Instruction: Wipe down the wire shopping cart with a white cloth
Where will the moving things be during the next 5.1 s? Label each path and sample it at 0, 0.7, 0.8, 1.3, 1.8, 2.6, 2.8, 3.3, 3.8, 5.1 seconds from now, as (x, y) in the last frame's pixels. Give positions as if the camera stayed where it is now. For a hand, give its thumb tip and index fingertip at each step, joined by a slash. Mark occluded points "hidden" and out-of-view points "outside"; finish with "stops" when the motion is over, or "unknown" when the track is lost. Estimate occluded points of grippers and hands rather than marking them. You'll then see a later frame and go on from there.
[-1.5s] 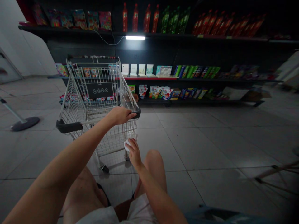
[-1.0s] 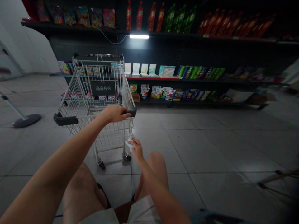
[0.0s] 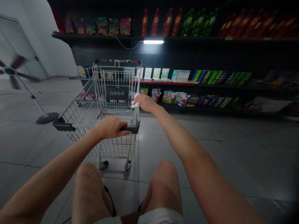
wire shopping cart: (107, 112) (112, 114) (113, 114) (125, 113) (132, 111) (133, 111) (134, 112) (134, 111) (134, 112) (123, 109)
white cloth: (136, 101) (139, 102) (139, 104) (139, 128) (132, 125) (114, 145) (117, 152) (114, 152) (116, 155) hidden
left hand: (130, 132)/(120, 130) (121, 138)/(113, 135) (124, 138)/(118, 135) (134, 125)/(129, 129) (122, 124)/(118, 127) (115, 123)/(108, 126) (114, 123)/(107, 126) (115, 123)/(108, 126) (116, 123)/(110, 126) (116, 142)/(111, 142)
right hand: (140, 103)/(134, 106) (143, 106)/(135, 106) (143, 110)/(135, 107) (138, 136)/(137, 126) (131, 131)/(129, 121) (113, 150)/(109, 144) (120, 153)/(114, 151) (115, 157)/(111, 150) (119, 154)/(115, 146) unknown

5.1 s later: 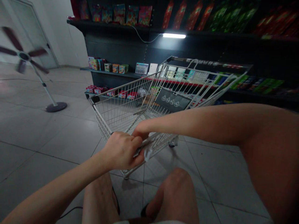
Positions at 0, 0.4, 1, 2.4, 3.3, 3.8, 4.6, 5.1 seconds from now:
wire shopping cart: (152, 112) (153, 111) (159, 113) (166, 126) (171, 129) (174, 127) (170, 127) (171, 125)
white cloth: hidden (149, 147) (151, 141) (175, 119) (180, 120) (150, 143) (147, 147) (156, 165)
left hand: (142, 151)/(135, 149) (141, 148)/(132, 148) (136, 143)/(127, 146) (153, 133)/(140, 132) (147, 134)/(134, 140) (158, 127)/(148, 126) (167, 124)/(160, 129) (168, 125)/(159, 129)

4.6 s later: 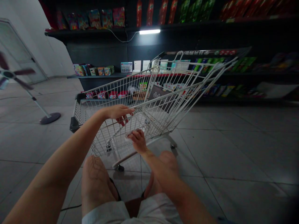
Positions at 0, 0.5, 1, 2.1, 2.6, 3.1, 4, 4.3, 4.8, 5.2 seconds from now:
wire shopping cart: (139, 112) (139, 110) (134, 112) (129, 112) (126, 113) (125, 117) (127, 115) (129, 113) stops
white cloth: (131, 136) (136, 147) (114, 143) hidden (139, 105) (117, 114) (170, 91) (136, 119) (133, 125) (139, 114)
left hand: (134, 109)/(133, 116) (134, 110)/(132, 116) (133, 111)/(130, 116) (127, 118)/(127, 102) (122, 123)/(122, 98) (115, 125)/(117, 104) (114, 123)/(114, 118) (125, 118)/(127, 116) stops
right hand: (132, 138)/(127, 137) (140, 158)/(140, 152) (115, 148)/(114, 145) unknown

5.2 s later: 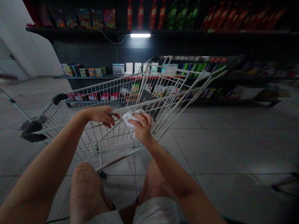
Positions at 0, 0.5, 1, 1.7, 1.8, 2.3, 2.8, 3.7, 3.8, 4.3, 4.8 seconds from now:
wire shopping cart: (122, 116) (121, 118) (120, 118) (113, 119) (113, 118) (106, 122) (111, 125) (105, 121) (106, 121) (104, 118) (101, 118)
white cloth: (132, 118) (128, 128) (130, 123) (131, 118) (132, 116) (144, 114) (150, 113) (226, 74) (221, 60) (145, 128) (138, 145)
left hand: (115, 123)/(120, 119) (116, 123)/(119, 119) (116, 122)/(113, 116) (116, 125)/(112, 119) (115, 125)/(111, 119) (110, 127)/(105, 122) (104, 129)/(96, 125) (153, 105)/(145, 109) (153, 105)/(145, 110) (147, 103)/(141, 108) (142, 103)/(135, 108)
right hand: (132, 125)/(126, 123) (129, 134)/(124, 134) (130, 129)/(125, 130) (118, 105)/(119, 101) (118, 106)/(119, 102) (133, 105)/(136, 102) (134, 91)/(138, 92) (210, 89)/(210, 78) (215, 75)/(217, 60) (149, 130)/(143, 129) (141, 146)/(137, 146)

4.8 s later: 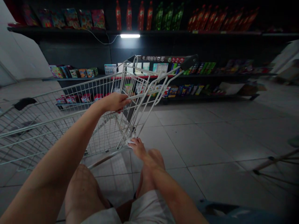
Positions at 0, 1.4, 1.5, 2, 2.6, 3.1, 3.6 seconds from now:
wire shopping cart: (91, 118) (88, 118) (87, 119) (80, 124) (73, 128) (70, 131) (78, 126)
white cloth: (132, 143) (155, 97) (160, 74) (160, 90) (118, 103) (152, 79) (170, 62)
left hand: (131, 103)/(125, 107) (128, 104)/(124, 107) (128, 104)/(124, 108) (125, 107)/(119, 111) (117, 110)/(112, 113) (118, 115)/(112, 107) (136, 101)/(130, 101)
right hand: (134, 144)/(130, 144) (153, 108)/(147, 104) (157, 90)/(151, 84) (156, 98)/(152, 91) (122, 104)/(116, 100) (152, 90)/(144, 82) (176, 58)/(168, 60)

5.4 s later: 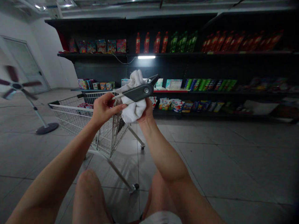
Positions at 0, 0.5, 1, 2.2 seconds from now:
wire shopping cart: (103, 123) (105, 123) (110, 124) (120, 121)
white cloth: hidden (133, 96) (155, 98) (104, 140)
left hand: (126, 106)/(113, 107) (94, 103)/(92, 110) (72, 100)/(77, 110) (88, 102)/(94, 108)

